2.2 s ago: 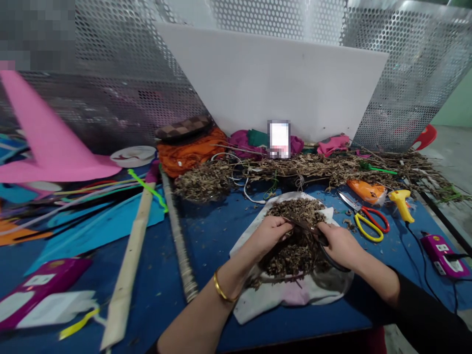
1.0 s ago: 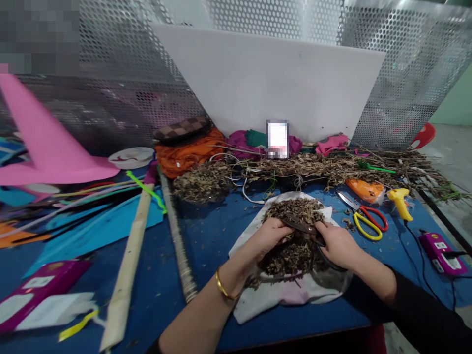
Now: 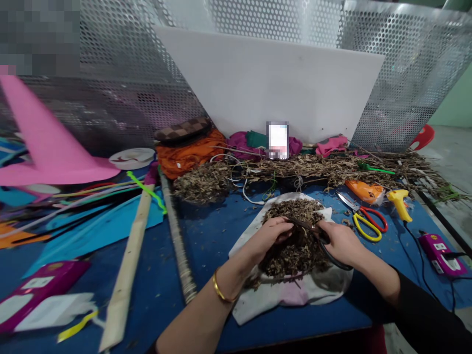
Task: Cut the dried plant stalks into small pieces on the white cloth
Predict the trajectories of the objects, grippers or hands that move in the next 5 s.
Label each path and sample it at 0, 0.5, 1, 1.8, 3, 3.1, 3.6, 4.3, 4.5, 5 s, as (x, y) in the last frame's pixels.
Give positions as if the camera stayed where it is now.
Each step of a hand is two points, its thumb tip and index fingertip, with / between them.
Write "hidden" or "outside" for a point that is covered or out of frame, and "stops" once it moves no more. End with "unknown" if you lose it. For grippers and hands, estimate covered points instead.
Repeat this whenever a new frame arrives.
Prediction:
left hand: (296, 226)/(296, 228) (301, 232)/(300, 225) (294, 233)/(300, 228) (294, 227)/(293, 236) (294, 223)/(297, 229) (295, 223)/(296, 229) (298, 228)/(301, 232) (300, 230)/(292, 239) stops
right hand: (320, 238)/(320, 236) (318, 239)/(319, 235) (319, 239)/(319, 234) (322, 243)/(319, 238) (321, 239)/(318, 227) (321, 240)/(318, 228) (321, 241)/(318, 232) stops

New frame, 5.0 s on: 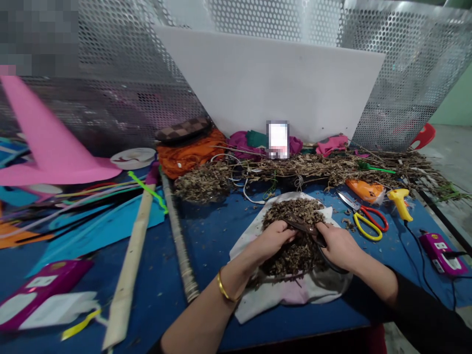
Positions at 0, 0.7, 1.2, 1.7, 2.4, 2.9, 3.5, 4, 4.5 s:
left hand: (302, 230)/(292, 239) (301, 231)/(293, 239) (301, 230)/(298, 238) (296, 229)/(299, 226) (296, 224)/(291, 235) (299, 223)/(295, 236) (300, 226)/(295, 237) (301, 226)/(296, 234) (299, 229)/(292, 238)

